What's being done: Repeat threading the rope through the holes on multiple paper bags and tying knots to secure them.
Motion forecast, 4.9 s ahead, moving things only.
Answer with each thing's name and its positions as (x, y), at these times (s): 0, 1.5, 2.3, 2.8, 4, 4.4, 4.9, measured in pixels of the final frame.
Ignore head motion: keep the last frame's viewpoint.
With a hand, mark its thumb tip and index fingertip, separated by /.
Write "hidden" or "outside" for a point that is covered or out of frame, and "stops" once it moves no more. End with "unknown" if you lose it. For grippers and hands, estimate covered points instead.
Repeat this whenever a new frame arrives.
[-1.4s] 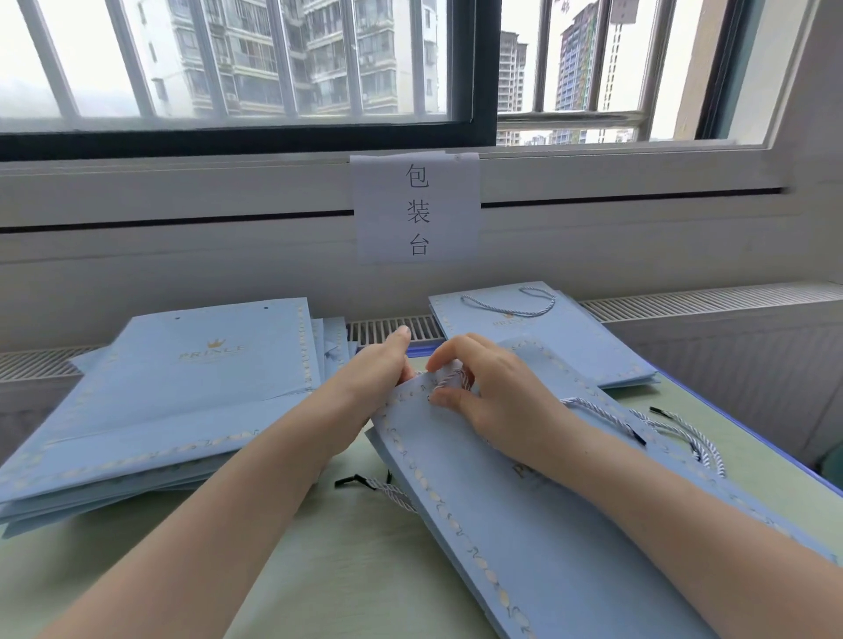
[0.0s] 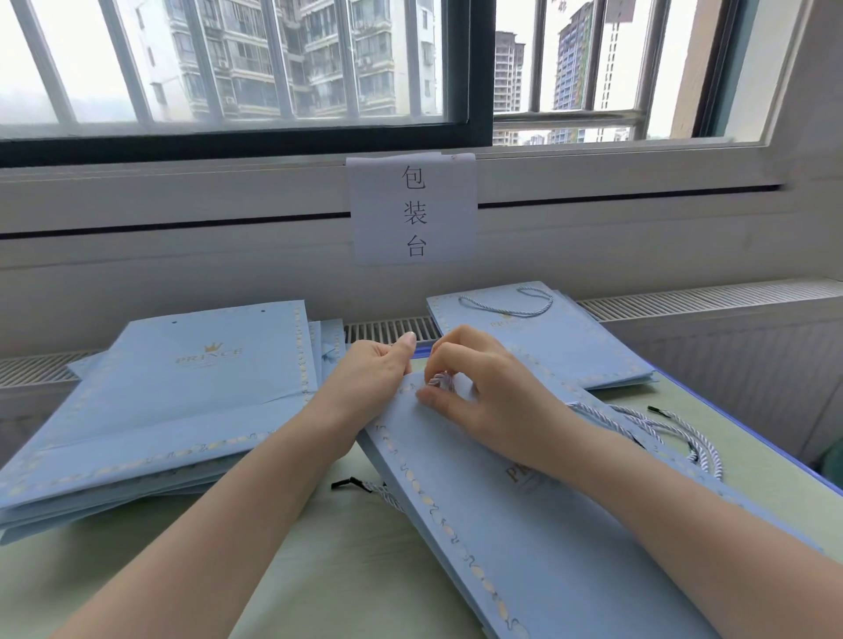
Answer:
light blue paper bag: (573, 507) (548, 531) (544, 531) stops
twisted rope with black tips: (593, 416) (442, 361) (477, 457) (481, 469) (486, 477) (494, 475) (497, 477)
left hand: (414, 330)/(407, 384) (438, 303)/(443, 356) (438, 403)/(440, 406) (426, 405)/(447, 397) (429, 405)/(450, 392) (408, 408)/(461, 390) (433, 399)/(442, 389)
right hand: (416, 391)/(428, 391) (481, 348)/(488, 352) (477, 342)/(469, 342) (475, 353)/(460, 360) (460, 366)/(456, 368) (458, 367)/(463, 367) (455, 367)/(447, 370)

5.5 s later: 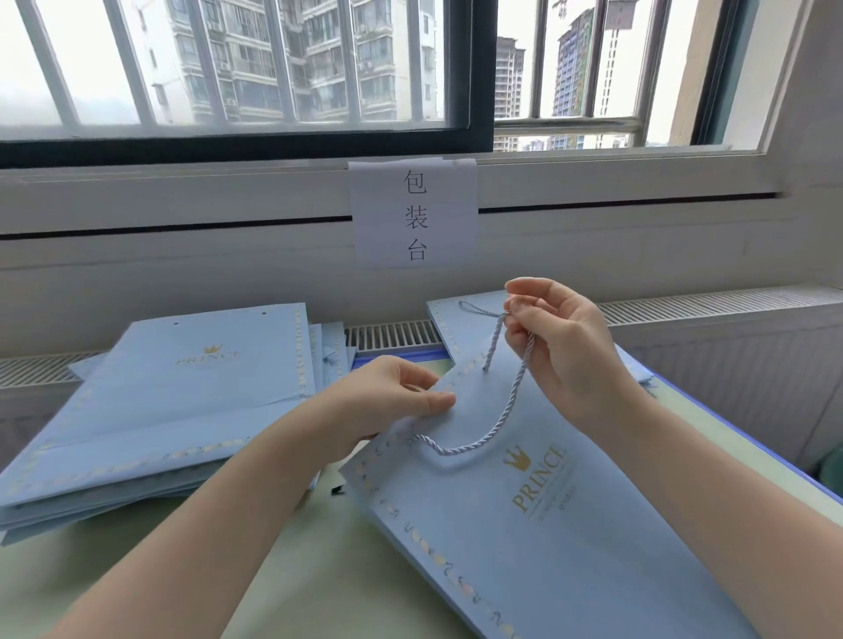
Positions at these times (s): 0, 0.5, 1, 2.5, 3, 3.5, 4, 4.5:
light blue paper bag: (560, 514) (520, 432) (432, 289) (378, 373) (403, 372) (525, 457) (546, 509) (542, 516)
twisted rope with black tips: (514, 393) (554, 319) (422, 277) hidden hidden hidden hidden hidden
twisted rope with black tips: hidden hidden hidden hidden (535, 365) (553, 390) (519, 431) (493, 422)
left hand: (455, 395)/(457, 406) (405, 320)/(409, 333) (297, 272)/(287, 241) (320, 294)/(323, 291) (319, 318)/(323, 308) (406, 400)/(429, 380) (409, 399)/(388, 406) (475, 379)/(467, 366)
right hand: (507, 307)/(506, 287) (582, 289)/(575, 269) (533, 295)/(529, 293) (504, 439)/(530, 436) (550, 270)/(538, 291) (535, 280)/(531, 279) (477, 354)/(482, 374) (471, 366)/(467, 368)

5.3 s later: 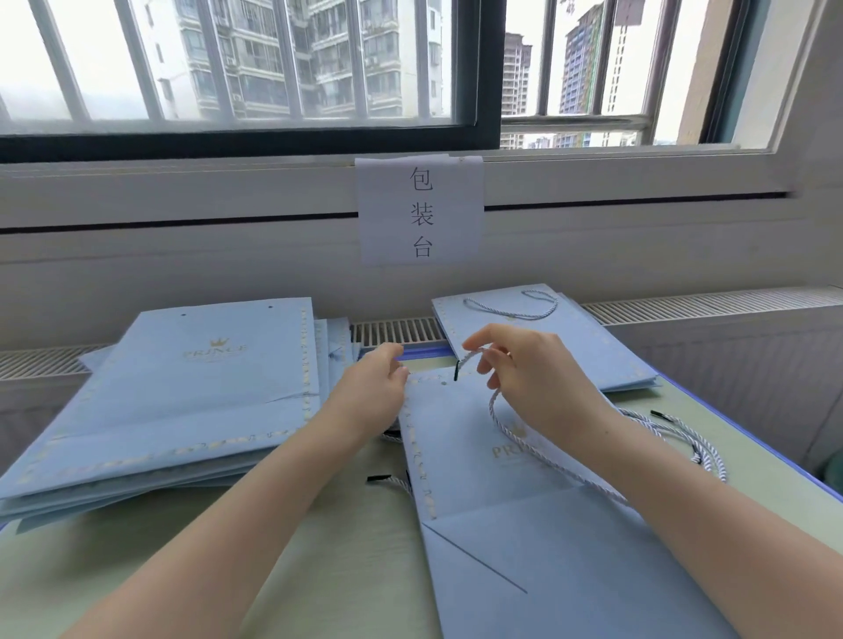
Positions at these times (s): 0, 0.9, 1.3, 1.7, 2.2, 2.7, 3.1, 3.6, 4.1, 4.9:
light blue paper bag: (547, 507) (555, 483) (555, 489) (553, 495) (546, 491) (550, 496) (548, 517) (547, 510) (549, 508) (547, 515)
twisted rope with black tips: (516, 440) (531, 426) (520, 447) (515, 457) (520, 452) (507, 471) (498, 488) (503, 499) (506, 486) (495, 492)
left hand: (404, 361)/(406, 344) (427, 310)/(444, 315) (438, 313)/(446, 323) (431, 336)/(438, 353) (430, 331)/(435, 346) (437, 328)/(432, 346) (430, 304)/(416, 356) (417, 282)/(412, 357) (425, 281)/(429, 353) (433, 355)/(444, 361)
right hand: (502, 355)/(462, 344) (506, 299)/(474, 297) (491, 311)/(482, 313) (462, 343)/(459, 341) (457, 353)/(454, 357) (461, 348)/(462, 366) (438, 361)/(428, 351) (424, 378)/(459, 371) (447, 330)/(434, 296) (442, 354)/(460, 365)

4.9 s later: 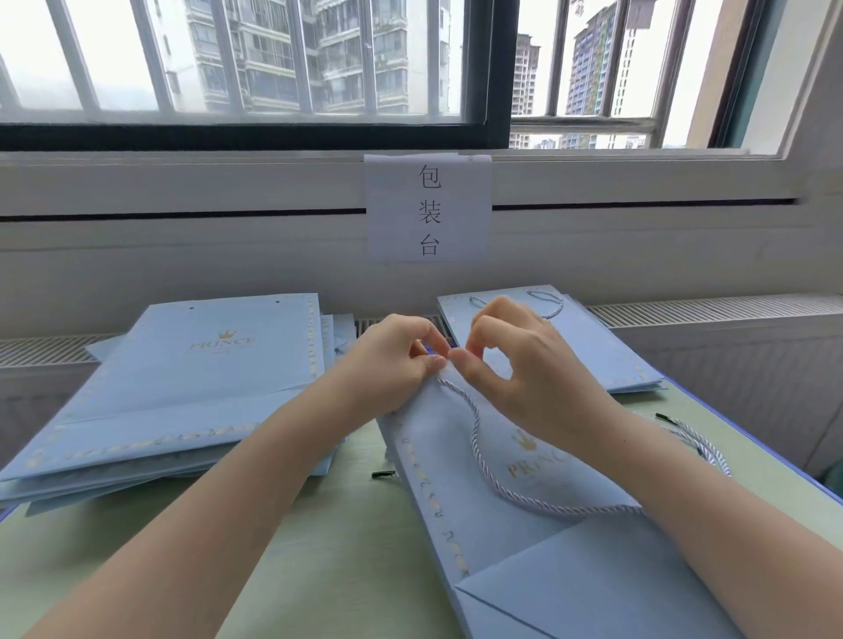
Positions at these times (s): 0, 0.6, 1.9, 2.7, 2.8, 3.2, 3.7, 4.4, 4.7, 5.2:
light blue paper bag: (553, 514) (538, 514) (534, 535) (519, 529) (518, 529) (518, 529) (521, 528) (520, 532) (525, 533) (526, 539)
twisted rope with black tips: (501, 490) (485, 310) (469, 455) (456, 463) (456, 464) (457, 470) (460, 475) (465, 481) (469, 484) (472, 493)
left hand: (441, 353)/(451, 359) (446, 324)/(440, 342) (460, 366)/(449, 372) (435, 361)/(440, 371) (433, 361)/(438, 370) (429, 358)/(435, 367) (413, 371)/(449, 362) (435, 382)/(459, 366) (436, 389)/(458, 369) (430, 397)/(447, 383)
right hand: (452, 351)/(468, 363) (488, 300)/(478, 307) (490, 342)/(471, 342) (465, 348)/(455, 349) (462, 349)/(454, 350) (462, 355)/(456, 359) (457, 363)/(452, 362) (451, 362)/(451, 353) (451, 362)/(458, 358) (454, 352)/(448, 356)

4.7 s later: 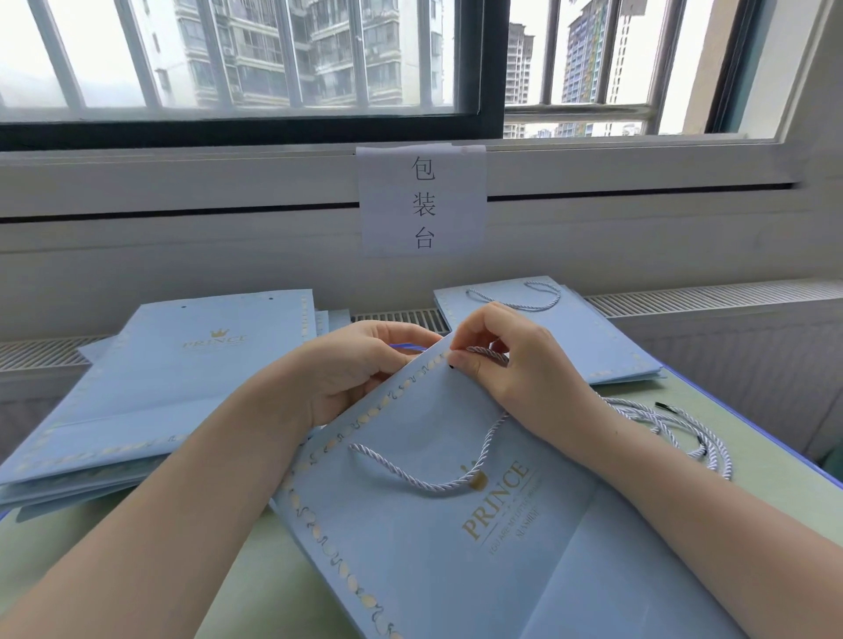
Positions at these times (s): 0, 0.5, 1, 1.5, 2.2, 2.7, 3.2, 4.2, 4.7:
light blue paper bag: (524, 527) (525, 532) (540, 504) (439, 371) (414, 233) (389, 241) (377, 241) (520, 285) (541, 313)
twisted rope with black tips: hidden hidden hidden hidden hidden (431, 182) (380, 185) (523, 258) (538, 294)
twisted rope with black tips: (468, 478) (470, 488) (527, 359) (439, 314) (359, 215) hidden hidden hidden hidden
left hand: (432, 383)/(455, 362) (427, 391)/(444, 377) (438, 380)/(389, 387) (333, 241)/(328, 268) (270, 205)/(240, 165) (262, 192)/(394, 190) (327, 252)/(344, 242) (356, 324)/(346, 313) (318, 354)/(299, 362)
right hand: (447, 355)/(453, 351) (450, 346)/(444, 350) (538, 271)/(523, 282) (542, 261)/(544, 276) (512, 286)/(504, 264) (503, 313)/(453, 282) (466, 319)/(483, 338) (509, 322)/(499, 335) (569, 331)/(563, 351)

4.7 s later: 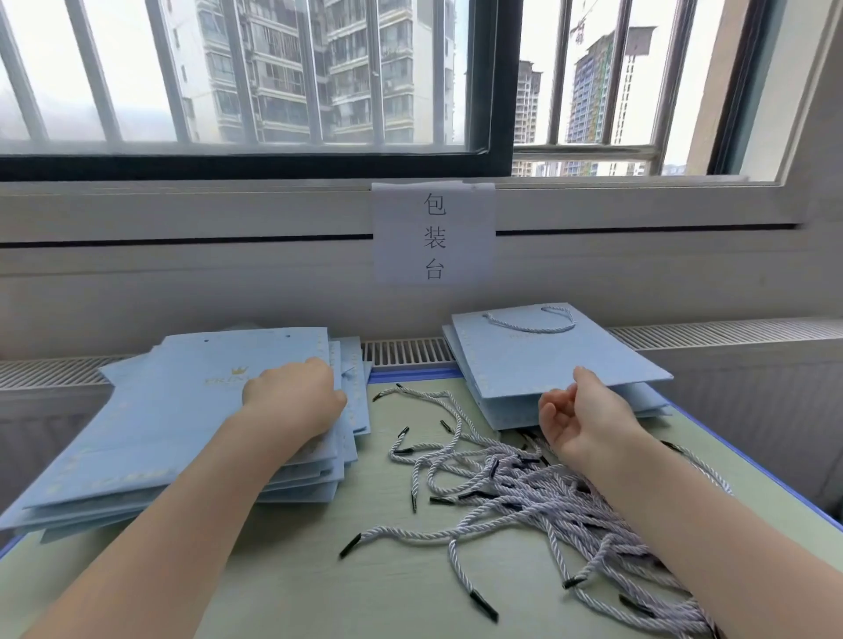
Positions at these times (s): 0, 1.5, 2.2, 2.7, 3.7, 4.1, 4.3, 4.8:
light blue paper bag: (204, 411) (299, 428) (373, 420) (385, 434) (499, 469) (490, 512) (483, 525) (483, 525)
twisted rope with black tips: hidden hidden hidden (540, 446) (524, 367) (477, 389) (465, 384) (459, 336)
left hand: (330, 382)/(312, 389) (536, 464)/(532, 452) (314, 339)/(296, 327) (317, 337)/(327, 329) (394, 377)/(374, 367) (439, 416)/(400, 396) (486, 406)/(465, 411) (377, 310)/(388, 344)
right hand: (574, 367)/(568, 387) (469, 432)/(461, 440) (505, 378)/(490, 396) (546, 425)/(547, 432) (521, 338)/(511, 332) (467, 385)/(450, 374) (460, 379)/(456, 370) (504, 351)/(494, 371)

